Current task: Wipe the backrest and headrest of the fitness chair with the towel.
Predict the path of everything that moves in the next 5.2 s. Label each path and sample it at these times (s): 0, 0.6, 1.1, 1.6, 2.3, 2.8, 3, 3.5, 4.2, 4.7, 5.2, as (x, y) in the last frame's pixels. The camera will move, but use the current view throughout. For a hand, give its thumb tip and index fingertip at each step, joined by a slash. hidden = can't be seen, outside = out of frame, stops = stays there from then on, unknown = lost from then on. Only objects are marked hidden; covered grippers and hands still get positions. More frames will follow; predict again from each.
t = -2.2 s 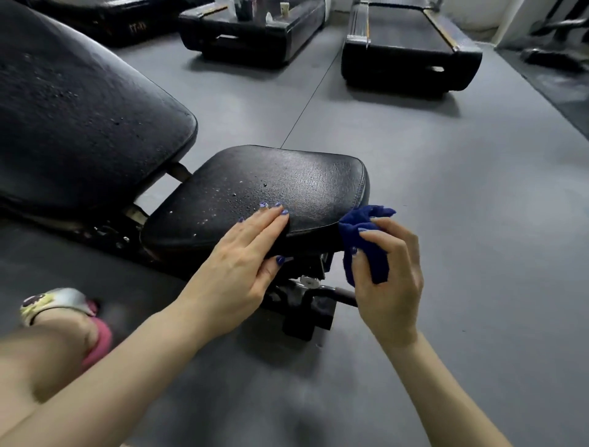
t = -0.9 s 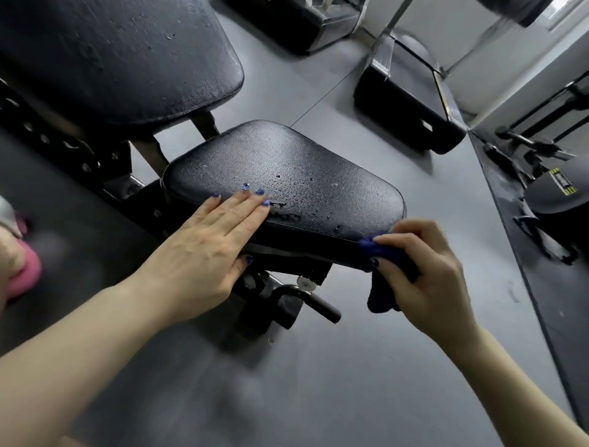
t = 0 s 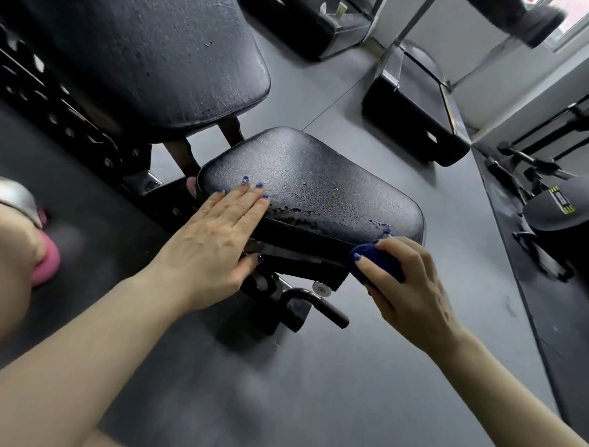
blue towel: (375, 261) (318, 248) (278, 208) (286, 216) (267, 205) (263, 224) (253, 223) (269, 224) (218, 195) (205, 204) (193, 190)
left hand: (259, 254)/(265, 194) (240, 256)/(264, 197) (230, 254)/(256, 196) (213, 232)/(255, 191) (170, 137)/(195, 113) (142, 125)/(160, 94) (141, 122)/(161, 95) (133, 123)/(158, 94) (130, 123)/(156, 95) (128, 126)/(153, 93) (104, 75)/(124, 41)
right hand: (367, 264)/(364, 248) (315, 245)/(311, 232) (272, 204)/(270, 198) (279, 211)/(279, 201) (260, 204)/(265, 187) (259, 234)/(251, 212) (255, 233)/(245, 218) (263, 226)/(263, 211) (215, 199)/(216, 193) (205, 208)/(194, 205) (196, 202)/(185, 194)

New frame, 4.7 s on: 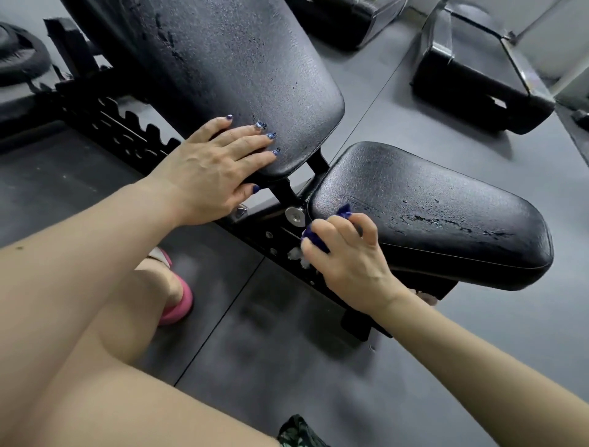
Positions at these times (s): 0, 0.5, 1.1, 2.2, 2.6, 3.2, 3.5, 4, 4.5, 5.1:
blue towel: (321, 236) (306, 224) (241, 174) (229, 158) (188, 124) (179, 99) (263, 181) (208, 141) (182, 121) (102, 23)
left hand: (257, 182)/(268, 147) (240, 146)/(243, 110) (215, 126)/(223, 93) (166, 88)/(193, 64) (158, 71)/(188, 59) (112, 35)/(147, 18) (115, 43)/(147, 19) (97, 15)/outside (97, 15)/outside outside
right hand: (322, 240)/(311, 239) (309, 234)/(301, 229) (235, 175)/(231, 166) (217, 161)/(212, 146) (180, 125)/(171, 116) (171, 83)/(176, 70) (256, 170)/(262, 161) (203, 147)/(201, 120) (181, 125)/(166, 104) (96, 9)/outside

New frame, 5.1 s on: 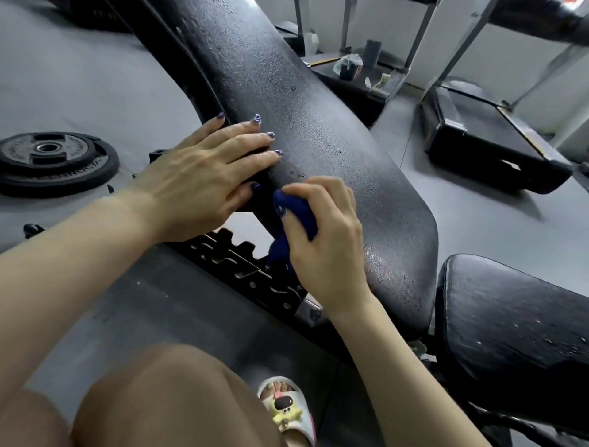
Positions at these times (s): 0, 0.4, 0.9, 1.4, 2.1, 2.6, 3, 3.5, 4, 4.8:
blue towel: (293, 221) (367, 295) (324, 269) (263, 207) (284, 198) (295, 174) (272, 160) (225, 166) (225, 159) (213, 126)
left hand: (255, 183)/(275, 147) (256, 184)/(275, 150) (239, 157)/(258, 125) (203, 114)/(225, 84) (207, 121)/(228, 85) (218, 111)/(222, 66) (262, 191)/(258, 151) (230, 178)/(200, 136) (254, 187)/(233, 137) (228, 152)/(221, 115)
right hand: (288, 210)/(290, 192) (359, 287)/(359, 269) (309, 265)/(306, 250) (254, 201)/(254, 188) (277, 182)/(278, 166) (292, 162)/(300, 144) (287, 168)/(280, 134) (309, 130)/(288, 119) (264, 93)/(245, 101) (273, 121)/(249, 93)

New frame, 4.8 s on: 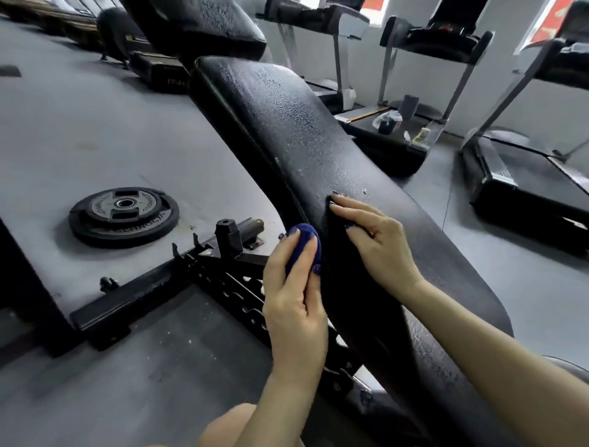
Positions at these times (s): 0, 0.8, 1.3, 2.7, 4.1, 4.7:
blue towel: (304, 247) (324, 236) (330, 237) (268, 170) (200, 88) (236, 134)
left hand: (315, 269)/(313, 239) (317, 246)/(325, 227) (331, 251)/(336, 241) (285, 189)/(294, 181) (212, 100)/(212, 87) (260, 144)/(262, 132)
right hand: (350, 229)/(330, 205) (362, 226)/(342, 212) (353, 214)/(333, 202) (311, 148)/(293, 143) (246, 72)/(231, 68) (260, 72)/(247, 69)

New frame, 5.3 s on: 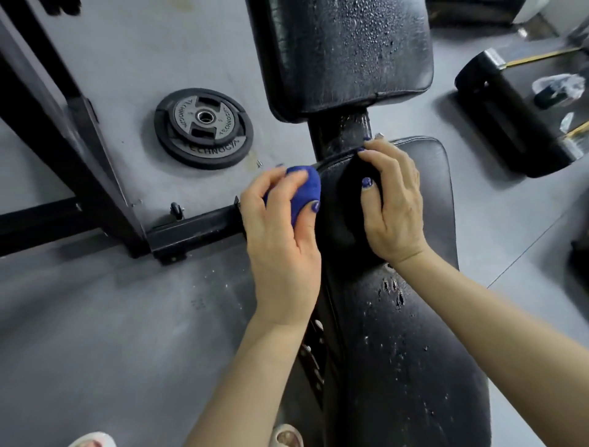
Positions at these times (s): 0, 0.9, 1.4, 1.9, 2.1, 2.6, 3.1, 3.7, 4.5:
blue towel: (300, 192) (318, 184) (266, 88) (263, 29) (276, 52) outside outside outside (327, 21)
left hand: (303, 202)/(293, 180) (324, 205)/(328, 183) (279, 86)/(262, 64) (276, 33)/(261, 13) (292, 64)/(284, 34) outside outside (295, 26)/(298, 8) (330, 15)/outside
right hand: (370, 179)/(364, 154) (370, 179)/(362, 154) outside outside outside outside outside outside (361, 47)/(335, 34)

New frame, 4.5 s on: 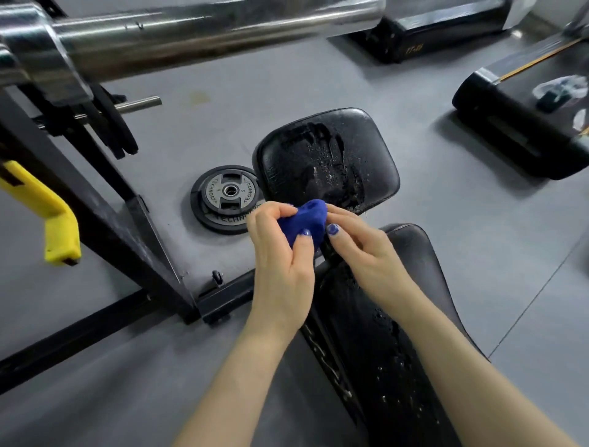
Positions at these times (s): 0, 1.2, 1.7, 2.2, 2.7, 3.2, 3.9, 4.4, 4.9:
blue towel: (305, 224) (296, 148) (302, 168) (319, 206) (351, 241) (362, 347) (336, 276) (359, 341) (353, 297)
left hand: (304, 232)/(299, 213) (287, 207)/(271, 167) (283, 207)/(272, 168) (282, 208)/(273, 171) (282, 208)/(272, 172) (315, 324)/(320, 294) (311, 326)/(322, 301) (322, 348)/(338, 315) (325, 350)/(335, 310)
right hand: (328, 228)/(313, 214) (297, 156)/(292, 140) (302, 176)/(300, 158) (316, 208)/(312, 191) (342, 237)/(332, 226) (357, 342)/(355, 335) (335, 278)/(327, 267) (354, 346)/(350, 330) (348, 306)/(348, 287)

